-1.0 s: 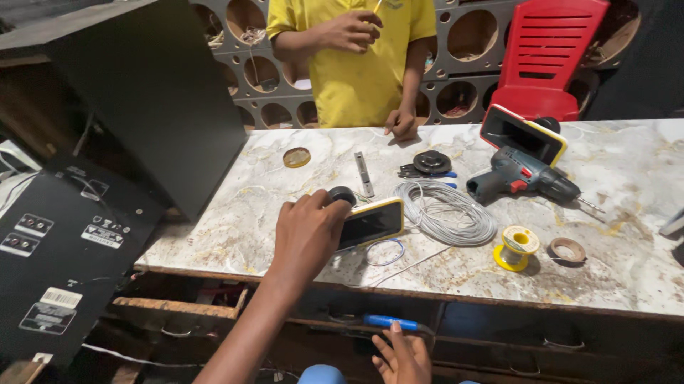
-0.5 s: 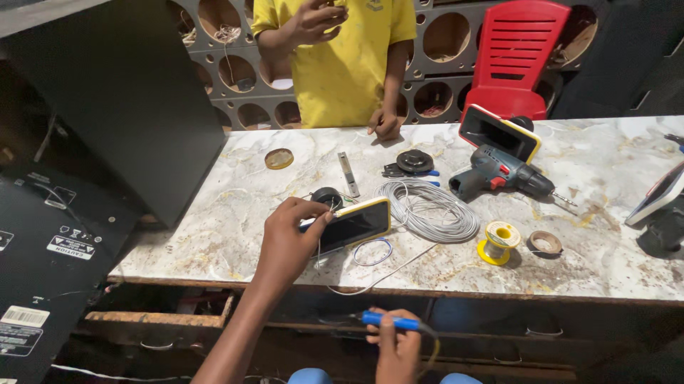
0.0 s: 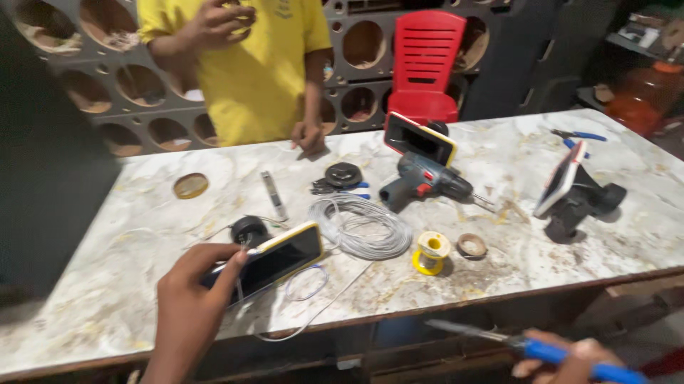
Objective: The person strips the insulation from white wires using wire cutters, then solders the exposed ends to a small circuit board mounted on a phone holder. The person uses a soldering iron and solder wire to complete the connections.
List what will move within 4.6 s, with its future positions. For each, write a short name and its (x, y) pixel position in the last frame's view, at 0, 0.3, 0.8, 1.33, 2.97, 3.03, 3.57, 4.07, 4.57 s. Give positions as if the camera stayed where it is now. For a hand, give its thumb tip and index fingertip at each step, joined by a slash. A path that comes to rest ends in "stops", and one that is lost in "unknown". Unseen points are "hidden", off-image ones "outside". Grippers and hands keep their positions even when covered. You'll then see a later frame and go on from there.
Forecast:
blue-handled soldering iron: (529, 347) (617, 283) (577, 261) (573, 259) hidden (416, 170) (402, 169) (396, 184) (403, 192)
loose white wire: (276, 339) (282, 349) (187, 325) (185, 326) (295, 262) (298, 263) (316, 275) (309, 281) (285, 270)
left hand: (238, 258)/(235, 251) (232, 269)/(228, 259) (208, 278)/(210, 273) (207, 280)/(207, 275) (247, 259)/(242, 244) (249, 260)/(242, 245) (256, 265)/(250, 253) (255, 265)/(247, 255) (245, 260)/(242, 254)
right hand: (564, 329)/(541, 327) (680, 277)/(667, 276) (632, 242)/(618, 248) (625, 240)/(611, 247) unknown

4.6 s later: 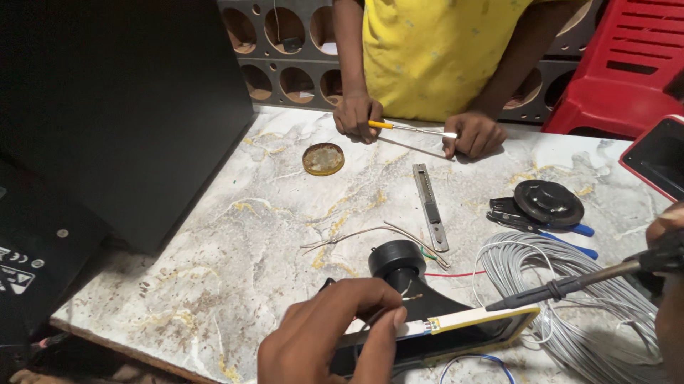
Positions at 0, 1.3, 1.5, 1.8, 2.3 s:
blue-handled soldering iron: (654, 259) (539, 209) (528, 211) (524, 207) (515, 210)
loose white wire: (404, 295) hidden hidden (485, 274) (474, 300)
left hand: (392, 320)/(390, 310) (431, 318)/(445, 305) (452, 318)/(457, 311) (467, 333)/(463, 324) (449, 329)/(444, 331)
right hand: (676, 230)/(653, 237) (502, 328)/(479, 274) (507, 327)/(491, 282) (511, 328)/(498, 293) (502, 339)/(482, 302)

